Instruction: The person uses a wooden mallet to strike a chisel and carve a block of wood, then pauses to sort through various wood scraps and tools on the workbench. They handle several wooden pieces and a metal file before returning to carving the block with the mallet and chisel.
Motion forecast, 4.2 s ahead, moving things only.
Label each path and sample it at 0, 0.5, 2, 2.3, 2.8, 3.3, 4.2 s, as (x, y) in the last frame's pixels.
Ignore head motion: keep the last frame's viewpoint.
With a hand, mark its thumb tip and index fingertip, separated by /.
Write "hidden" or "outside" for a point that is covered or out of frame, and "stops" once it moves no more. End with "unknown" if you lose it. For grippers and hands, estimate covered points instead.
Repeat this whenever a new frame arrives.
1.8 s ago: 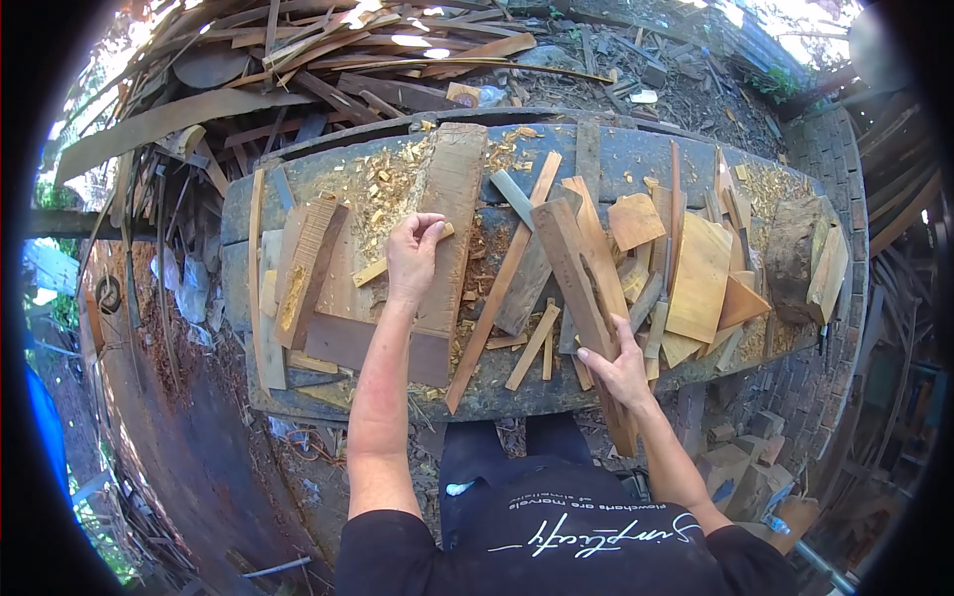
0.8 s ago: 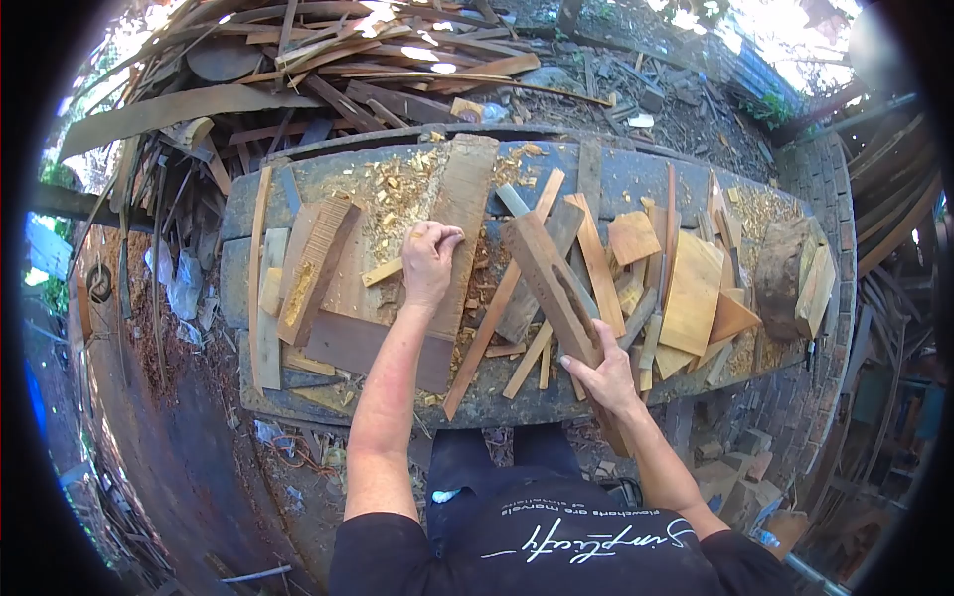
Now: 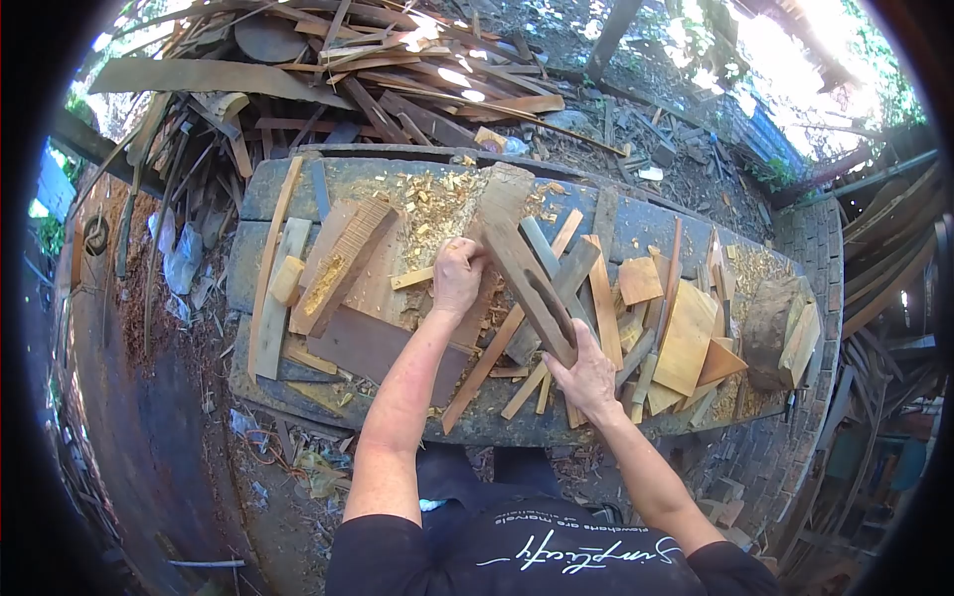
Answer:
long dark slotted wooden beam (mallet): (543, 305) (542, 313) (523, 317) (522, 322) (519, 324) (563, 357) (687, 450)
small yellow wooden stick: (432, 273) (430, 273) (428, 272) (427, 272) (427, 273) (442, 268) (536, 357)
left hand: (487, 256)/(484, 253) (488, 260)/(481, 250) (489, 260)/(484, 260) (490, 260)/(480, 254) (484, 254)/(465, 235) (480, 269)/(466, 243) (552, 354)/(545, 340)
right hand: (552, 354)/(580, 316) (542, 355)/(572, 317) (535, 357)/(565, 318) (534, 358)/(565, 320) (535, 355)/(564, 314) (561, 375)/(592, 340) (651, 446)/(679, 430)

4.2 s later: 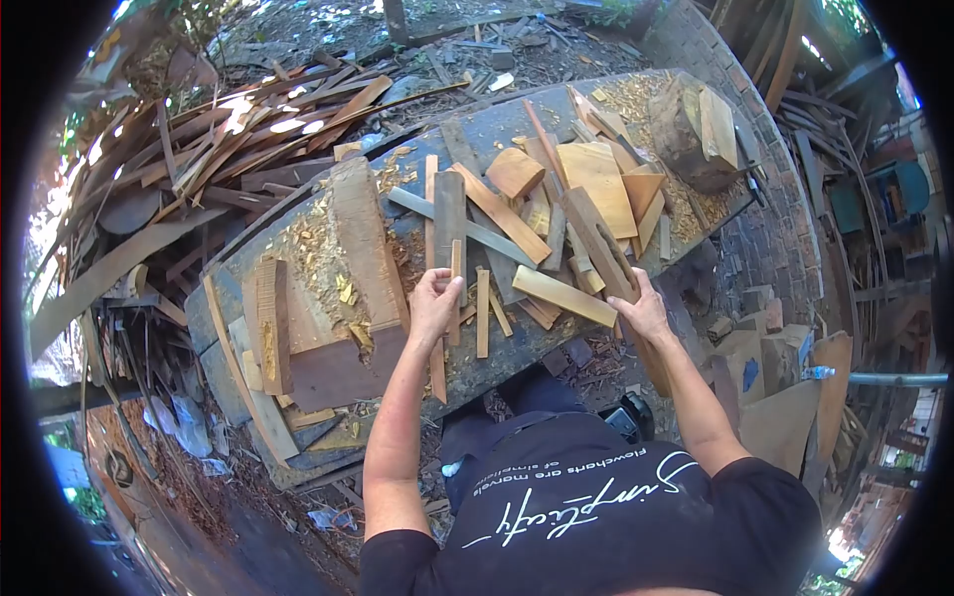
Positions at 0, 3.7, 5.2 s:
long dark slotted wooden beam (mallet): (617, 279) (591, 189) (591, 189)
small yellow wooden stick: (455, 291) (482, 314) (482, 314)
left hand: (459, 279)/(450, 272) (515, 380)/(505, 366) (284, 384)/(269, 400)
right hand: (611, 299)/(630, 269) outside outside

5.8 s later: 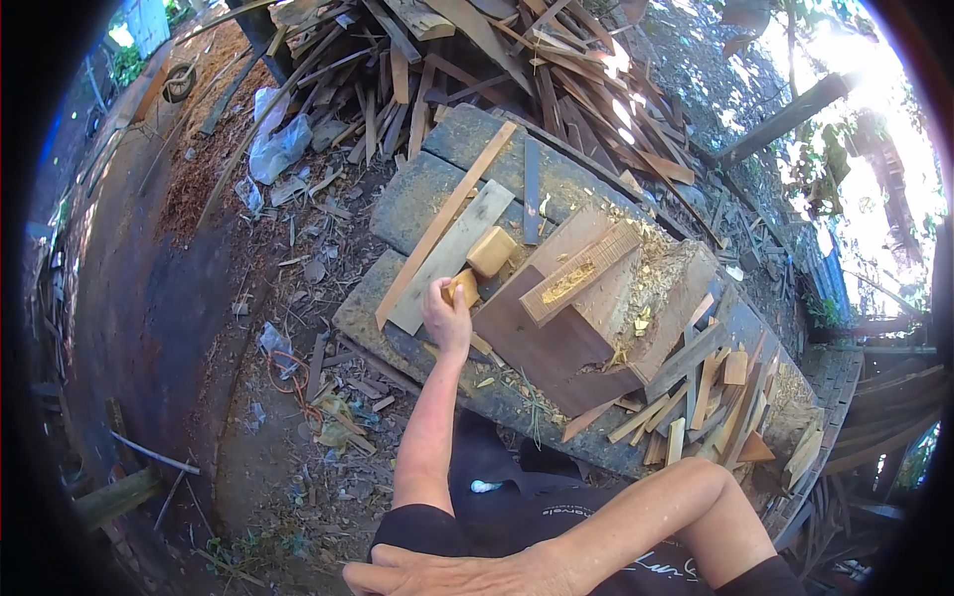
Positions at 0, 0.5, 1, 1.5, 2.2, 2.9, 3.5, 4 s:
pale grey-green plank: (450, 256) (454, 249) (462, 243) (475, 262) (632, 315) (645, 326) (669, 334) (685, 376)
orange wooden wedge: (462, 289) (458, 311) stops
left hand: (460, 288)/(447, 280) (435, 307)/(417, 289) (442, 298)/(424, 265) (455, 310)/(466, 289) (611, 353)/(614, 324) (582, 323)/(580, 291) (608, 392)/(626, 351) (640, 431)/(664, 405)

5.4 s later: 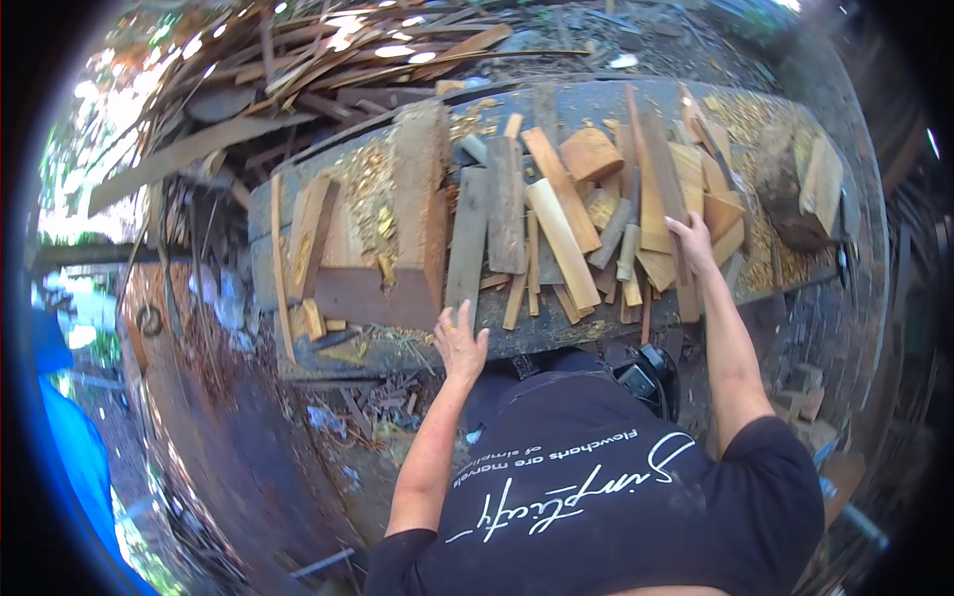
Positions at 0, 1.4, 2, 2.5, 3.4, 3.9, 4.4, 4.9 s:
long dark slotted wooden beam (mallet): (672, 209) (390, 208) (388, 199) (385, 204) (570, 303) (597, 355) (552, 280) (497, 297)
grey slotted wooden block: (505, 206) (505, 206) (505, 206) (505, 206) (505, 206) (502, 211) (405, 219) (377, 218)
left hand: (486, 334)/(466, 301) (313, 323)/(291, 317) (306, 267)/(285, 255) (291, 277)/(288, 273) (491, 276)/(474, 245) (512, 223)/(492, 212) (401, 239)/(392, 216) (363, 218)/(379, 189)
right hand: (668, 221)/(674, 215) (379, 228)/(403, 202) (382, 222)/(403, 200) (377, 223)/(397, 203) (555, 318)/(579, 304) (578, 372)/(602, 361) (544, 320)/(569, 298) (488, 335)/(512, 308)

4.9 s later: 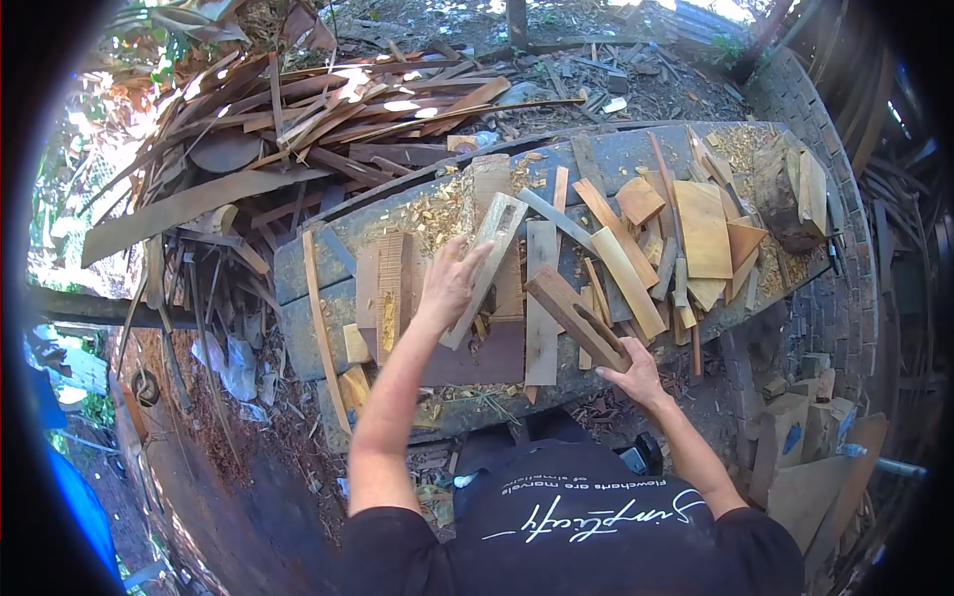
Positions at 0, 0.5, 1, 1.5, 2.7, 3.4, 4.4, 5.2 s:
long dark slotted wooden beam (mallet): (601, 337) (618, 366) (601, 349) (557, 302) (674, 356) (718, 383) (615, 274) (580, 224)
grey slotted wooden block: (483, 271) (474, 274) (424, 288) (432, 269) (420, 290) stops
wooden-handled chisel: (681, 271) (681, 271) (681, 271) (681, 271) (681, 271) (678, 273) (433, 240) (415, 252)
left hand: (467, 272)/(489, 241) (477, 288)/(492, 272) (455, 303)/(427, 264) (422, 301)/(383, 259) (523, 317)/(512, 305) (684, 288)/(701, 281) (463, 208)/(444, 209) (444, 220)/(423, 224)
right hand: (600, 372)/(616, 344) (608, 395)/(626, 376) (598, 383)/(617, 362) (560, 341)/(581, 312) (669, 387)/(686, 366) (709, 404)/(722, 392) (605, 320)/(619, 284) (568, 278)/(586, 235)

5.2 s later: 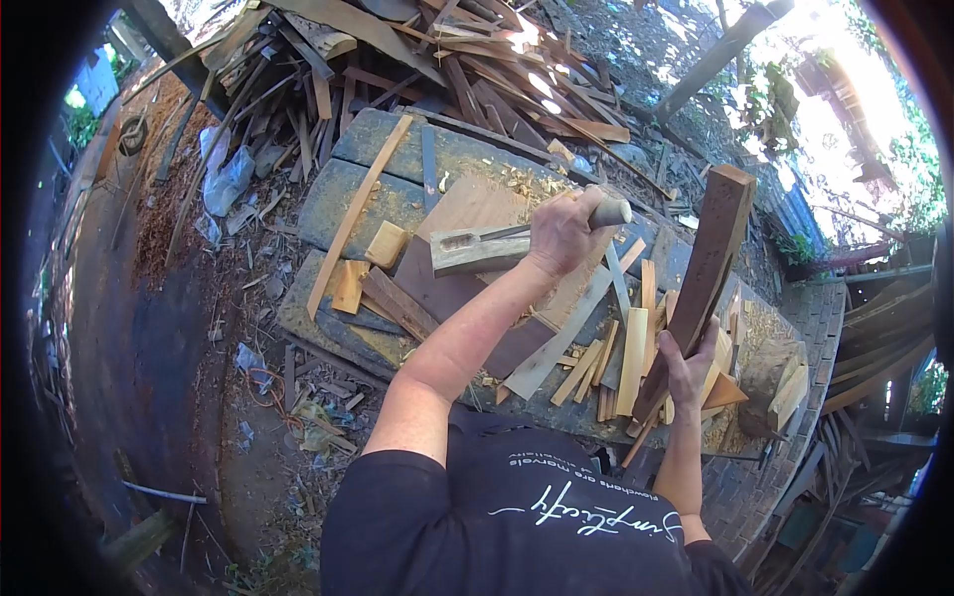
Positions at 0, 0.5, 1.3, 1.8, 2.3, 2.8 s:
long dark slotted wooden beam (mallet): (695, 305) (694, 308) (730, 294) (639, 282) (630, 264) (606, 290)
wooden-handled chisel: (555, 222) (552, 218) (552, 221) (534, 226) (534, 245) (425, 244)
left hand: (611, 223)/(596, 212) (603, 216)/(592, 204) (597, 218)/(584, 212) (573, 226)/(566, 220) (589, 241)/(570, 241) (447, 245)/(429, 231)
right hand: (662, 334)/(688, 315) (662, 342)/(688, 322) (704, 317)/(698, 293) (629, 322)/(651, 272) (616, 276)/(634, 250) (601, 315)/(623, 289)

